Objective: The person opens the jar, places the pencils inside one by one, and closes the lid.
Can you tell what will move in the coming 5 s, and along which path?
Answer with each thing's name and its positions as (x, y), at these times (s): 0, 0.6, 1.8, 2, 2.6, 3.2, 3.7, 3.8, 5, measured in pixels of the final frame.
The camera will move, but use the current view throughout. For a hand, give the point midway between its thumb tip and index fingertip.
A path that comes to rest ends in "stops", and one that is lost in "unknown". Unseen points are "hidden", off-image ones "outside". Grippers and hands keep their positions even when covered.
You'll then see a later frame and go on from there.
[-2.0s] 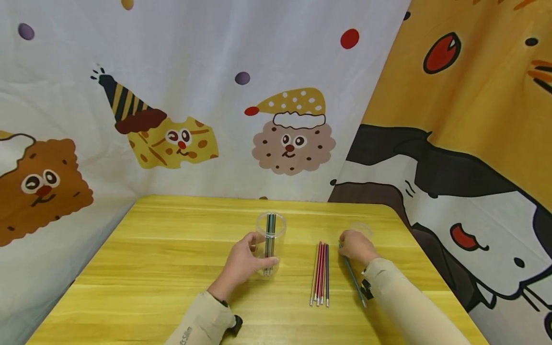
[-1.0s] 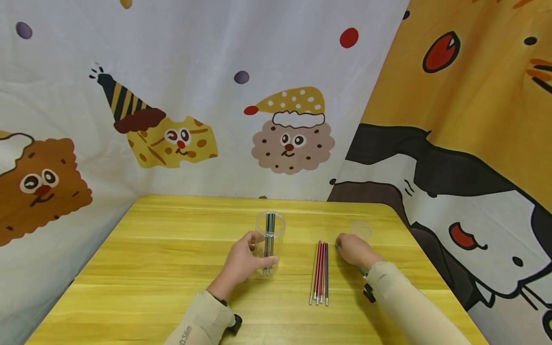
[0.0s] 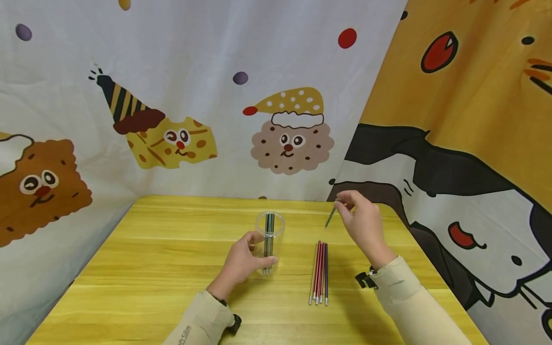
teal pencil: (332, 213) (308, 201) (305, 203) (305, 203) (301, 211) (292, 217) (285, 219) (283, 222) (271, 242)
right hand: (338, 202) (336, 198) (336, 200) (336, 200) (331, 202) (317, 207) (301, 207) (297, 208) (274, 220)

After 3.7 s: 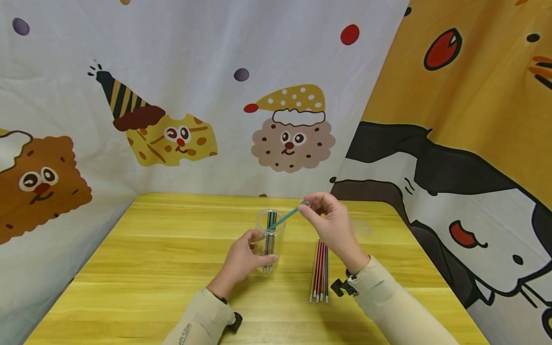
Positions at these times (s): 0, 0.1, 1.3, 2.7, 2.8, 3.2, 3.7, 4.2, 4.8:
teal pencil: (285, 218) (284, 220) (272, 240) stops
left hand: (272, 247) (272, 247) (272, 247) (272, 246) (272, 246) (272, 247) (274, 244) (276, 236) (276, 238)
right hand: (303, 206) (298, 206) (275, 218) (267, 219) (266, 218) (266, 217) (266, 217) (268, 213) (325, 233)

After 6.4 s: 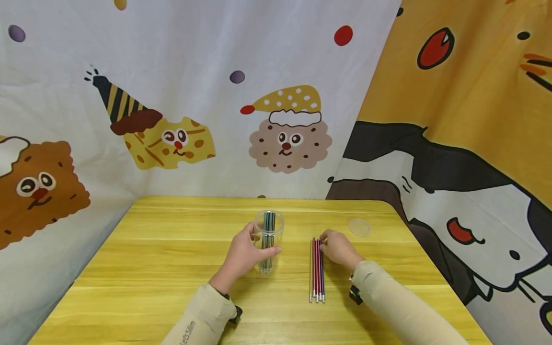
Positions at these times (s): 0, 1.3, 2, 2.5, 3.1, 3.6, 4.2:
dark blue pencil: (323, 271) (344, 263) (342, 261) (343, 265) (328, 211) (318, 185) (310, 204)
right hand: (322, 244) (333, 242) (333, 247) (334, 246) (325, 189) (331, 177) (309, 191)

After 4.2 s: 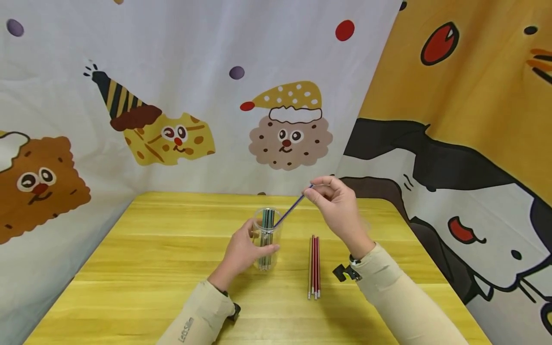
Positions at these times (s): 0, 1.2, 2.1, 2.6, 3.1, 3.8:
dark blue pencil: (292, 208) (268, 238) stops
right hand: (308, 189) (270, 215) (274, 211) (274, 209) (275, 209) (272, 213)

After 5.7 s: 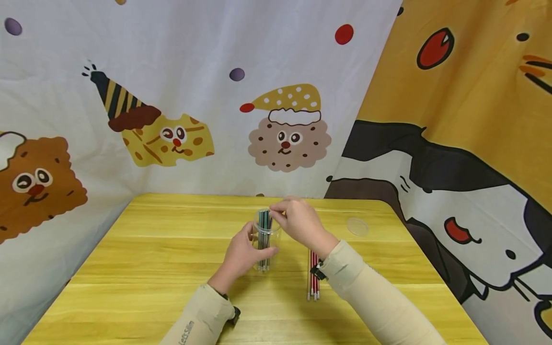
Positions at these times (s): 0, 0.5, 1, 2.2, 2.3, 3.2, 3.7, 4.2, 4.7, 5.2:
right hand: (270, 212) (266, 215) (266, 215) (268, 213) (268, 213) (289, 223) (291, 230) (292, 236) stops

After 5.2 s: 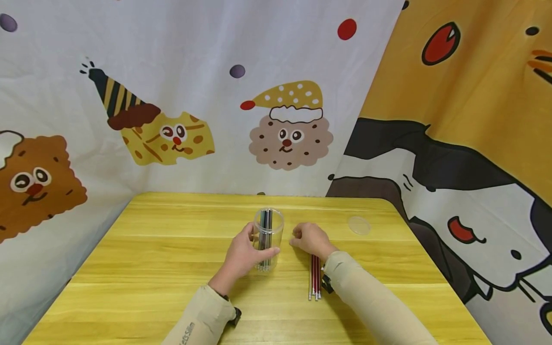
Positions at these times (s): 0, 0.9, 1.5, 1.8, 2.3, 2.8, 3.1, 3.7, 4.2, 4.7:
yellow pencil: (310, 269) (310, 269) (310, 269) (310, 269) (306, 269) (302, 275) (292, 269) (280, 215) (298, 185) (283, 213)
right hand: (293, 238) (296, 238) (300, 235) (302, 233) (302, 238) (291, 247) (289, 241) (296, 189) (332, 168) (302, 191)

